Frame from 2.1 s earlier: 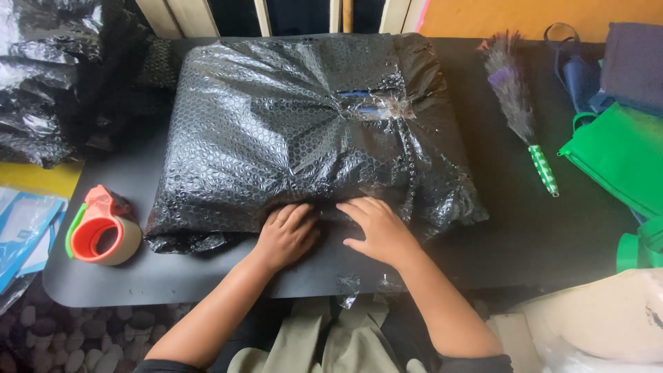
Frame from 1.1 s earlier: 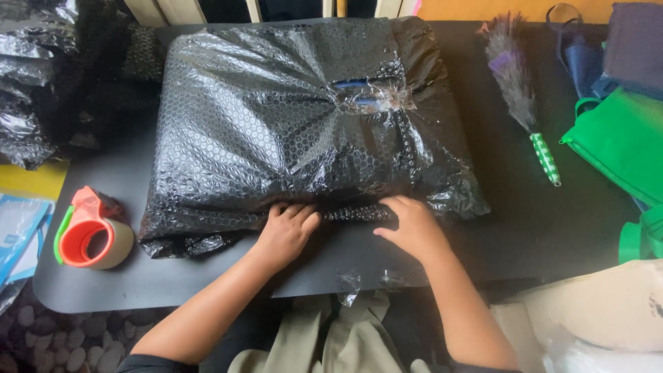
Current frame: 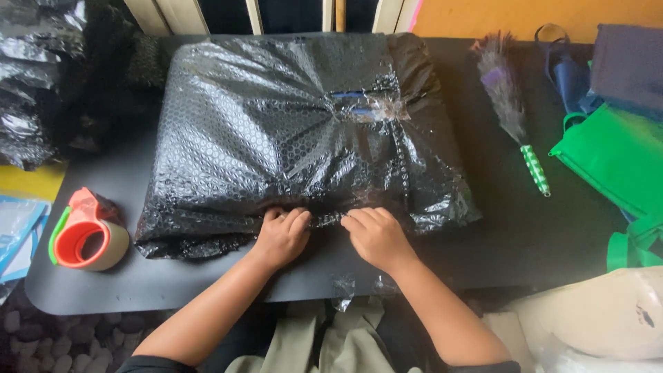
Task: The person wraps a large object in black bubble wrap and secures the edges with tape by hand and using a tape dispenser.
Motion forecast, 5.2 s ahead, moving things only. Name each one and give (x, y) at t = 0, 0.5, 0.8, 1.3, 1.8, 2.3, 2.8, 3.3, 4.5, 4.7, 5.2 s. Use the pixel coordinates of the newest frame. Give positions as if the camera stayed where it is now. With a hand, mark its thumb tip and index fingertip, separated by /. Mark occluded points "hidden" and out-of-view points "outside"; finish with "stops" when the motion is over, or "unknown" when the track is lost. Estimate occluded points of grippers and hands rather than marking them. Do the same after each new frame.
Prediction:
clear tape piece: (384, 284) (384, 284) (384, 284) (384, 284) (384, 284) (384, 284) (384, 284) (389, 289) (361, 265) (329, 198) (327, 190)
left hand: (303, 228)/(309, 215) (309, 233)/(309, 217) (305, 225)/(307, 217) (293, 215)/(300, 207) (327, 248)/(337, 235) (319, 219)/(330, 199) (313, 220)/(325, 202) (314, 215)/(326, 199) (312, 216)/(329, 200) (309, 217)/(326, 198) (306, 219)/(326, 205)
right hand: (350, 224)/(340, 219) (349, 213)/(343, 213) (352, 205)/(344, 205) (361, 188)/(357, 184) (351, 180)/(360, 174) (375, 186)/(370, 182) (467, 299)/(468, 298) (386, 301)/(385, 308) (366, 276)/(364, 281) (332, 206)/(332, 206) (329, 191)/(337, 195)

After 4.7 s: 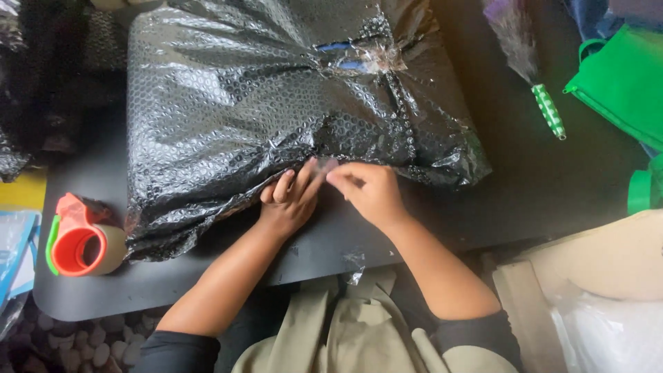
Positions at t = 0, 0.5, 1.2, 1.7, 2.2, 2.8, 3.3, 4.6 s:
black bubble-wrapped package: (292, 98) (290, 97) (289, 95) (288, 96) (290, 93) (290, 93) (288, 95) (342, 67)
clear tape piece: (325, 169) (322, 159) (318, 168) (318, 170) (314, 142) (311, 135) (295, 133) (385, 90)
left hand: (308, 190)/(323, 168) (306, 192)/(324, 175) (312, 195)/(318, 189) (309, 176)/(308, 159) (306, 159)/(300, 153) (302, 148)/(295, 154) (305, 167)/(296, 147) (233, 242)/(215, 217)
right hand: (330, 176)/(330, 176) (326, 160)/(334, 163) (329, 162)/(330, 159) (330, 169)/(330, 167) (328, 135)/(336, 134) (322, 126)/(322, 127) (321, 151)/(308, 134) (310, 218)/(281, 202)

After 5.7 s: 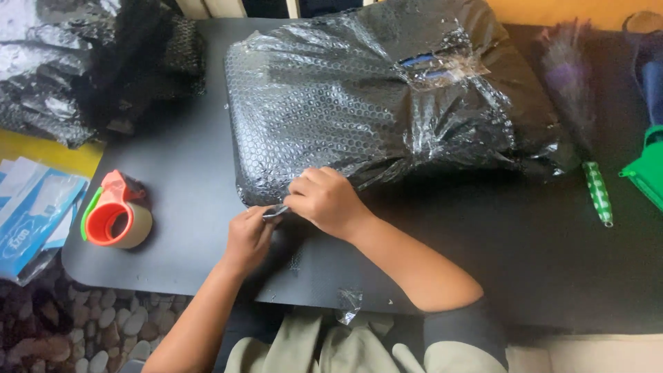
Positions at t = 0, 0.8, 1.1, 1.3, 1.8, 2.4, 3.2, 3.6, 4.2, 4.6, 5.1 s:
black bubble-wrapped package: (385, 102) (379, 114) (365, 127) (352, 130) (353, 133) (356, 139) (364, 143) (369, 135) (367, 109) (369, 104) (373, 100)
clear tape piece: (350, 305) (350, 305) (350, 305) (350, 305) (348, 301) (346, 301) (351, 293) (368, 266) (262, 166) (262, 167) (260, 171)
left hand: (278, 215)/(279, 213) (259, 183)/(250, 177) (258, 191)/(249, 180) (257, 191)/(247, 182) (253, 189)/(247, 182) (258, 192)/(248, 183) (257, 192)/(247, 183) (258, 191)/(250, 183) (261, 187)/(252, 173) (261, 186)/(253, 171) (283, 210)/(265, 183)
right hand: (288, 191)/(301, 205) (392, 193)/(395, 185) (465, 294)/(469, 279) (417, 317)/(416, 305) (354, 309)/(350, 313) (342, 322)/(342, 319) (364, 287)/(365, 288) (400, 258)/(397, 259) (252, 190)/(252, 190) (267, 180)/(266, 162) (261, 187)/(266, 161)

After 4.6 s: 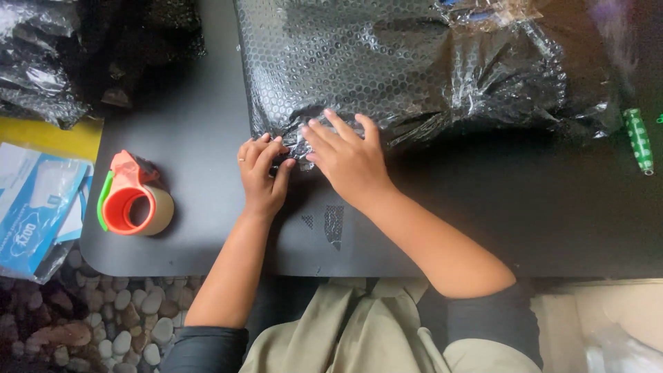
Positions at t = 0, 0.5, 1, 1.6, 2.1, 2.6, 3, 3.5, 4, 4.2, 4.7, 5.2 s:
black bubble-wrapped package: (409, 57) (417, 51) (418, 53) (386, 60) (391, 68) (392, 64) (397, 60) (390, 60) (395, 64) stops
orange tape dispenser: (135, 200) (135, 200) (135, 200) (135, 200) (135, 200) (135, 200) (135, 200) (135, 200) (135, 200) (140, 199) (202, 223) (396, 242)
clear tape piece: (298, 138) (295, 143) (225, 107) stops
left hand: (293, 158)/(283, 143) (321, 183)/(303, 155) (313, 177)/(309, 143) (329, 179)/(339, 161) (479, 198)/(492, 197) (450, 225)/(455, 207) (508, 193)/(500, 186) (498, 157)/(494, 152) (207, 146)/(181, 121) (164, 200)/(100, 195) (217, 274)/(192, 198) (395, 283)/(386, 207)
right hand: (306, 152)/(303, 131) (299, 160)/(302, 130) (393, 120)/(390, 102) (538, 187)/(540, 182) (523, 224)/(548, 211) (493, 222)/(503, 185) (476, 193)/(482, 188) (492, 192)/(506, 177) (481, 190)/(502, 165) (493, 195)/(510, 176) (573, 222)/(577, 215) (446, 233)/(474, 231)

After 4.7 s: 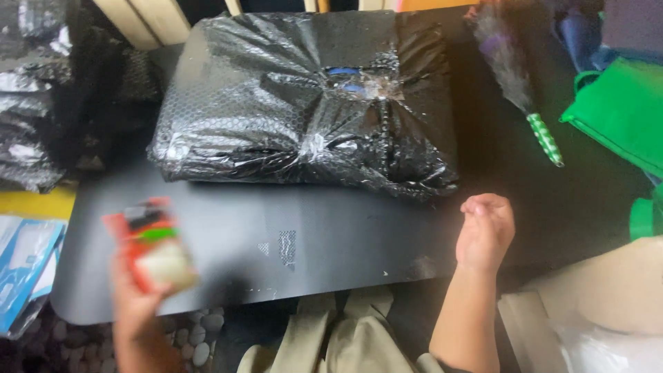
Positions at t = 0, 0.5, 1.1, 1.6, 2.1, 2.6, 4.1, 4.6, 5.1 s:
orange tape dispenser: (153, 249) (335, 249) (334, 246) (337, 242) (342, 243) (334, 257) (142, 242) (145, 249) (145, 249)
clear tape piece: hidden hidden hidden hidden hidden (363, 251) (433, 245) (479, 177) (438, 160)
left hand: (165, 291)/(147, 230) (338, 287)/(323, 219) (338, 284)/(321, 220) (336, 278)/(323, 272) (342, 278)/(322, 274) (339, 299)/(316, 275) (172, 253)/(146, 282) (286, 215)/(278, 187) (399, 184)/(399, 185)
right hand: (476, 208)/(478, 202) (368, 231)/(392, 227) (356, 234)/(362, 221) (364, 229)/(369, 235) (375, 243)/(377, 241) (367, 255)/(388, 264) (448, 260)/(458, 257) (430, 217)/(455, 208) (403, 204)/(438, 183)

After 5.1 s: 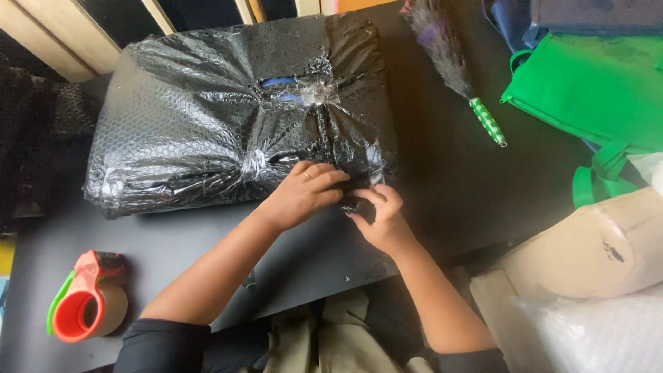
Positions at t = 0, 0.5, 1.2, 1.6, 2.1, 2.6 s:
clear tape piece: (376, 164) (380, 146) (401, 110) (373, 155) (362, 146) (363, 138)
left hand: (338, 194)/(338, 195) (338, 182)/(338, 179) (344, 190)/(353, 167) (347, 184)/(355, 162) (344, 188)/(350, 168) (344, 186)/(355, 158)
right hand: (350, 212)/(379, 187) (363, 180)/(384, 162) (365, 160)/(408, 128) (379, 160)/(397, 153) (362, 149)/(372, 139) (364, 158)/(364, 145)

